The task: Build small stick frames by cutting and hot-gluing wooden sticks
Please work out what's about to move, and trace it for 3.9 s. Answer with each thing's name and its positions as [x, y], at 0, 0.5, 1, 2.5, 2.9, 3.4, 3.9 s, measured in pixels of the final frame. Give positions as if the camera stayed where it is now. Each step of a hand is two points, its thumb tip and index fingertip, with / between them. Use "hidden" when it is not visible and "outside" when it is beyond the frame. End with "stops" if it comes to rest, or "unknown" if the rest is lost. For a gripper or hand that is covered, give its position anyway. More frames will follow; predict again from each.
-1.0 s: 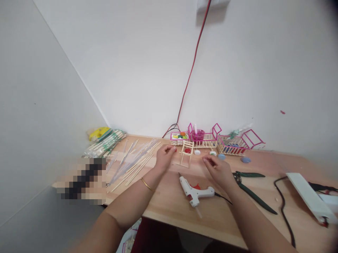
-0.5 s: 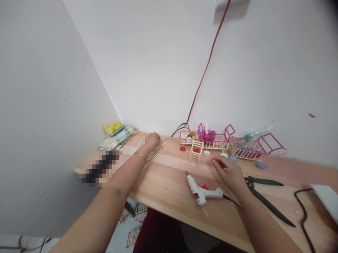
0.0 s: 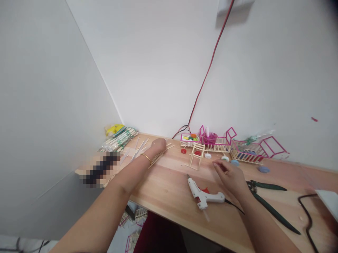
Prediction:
thin wooden stick: [167, 147] [206, 158] [213, 145] [204, 154] [204, 154] [206, 156] [207, 156]
left hand: [166, 147]/[166, 146] [209, 164]/[204, 161] [190, 145]/[191, 147] [200, 154]/[199, 157] [199, 153]/[199, 159] [199, 153]/[199, 159] [196, 149]/[196, 155]
right hand: [215, 164]/[213, 165] [214, 162]/[210, 158] [216, 151]/[213, 146] [211, 157]/[205, 155] [212, 157]/[207, 156] [213, 159]/[211, 158] [215, 160]/[213, 159]

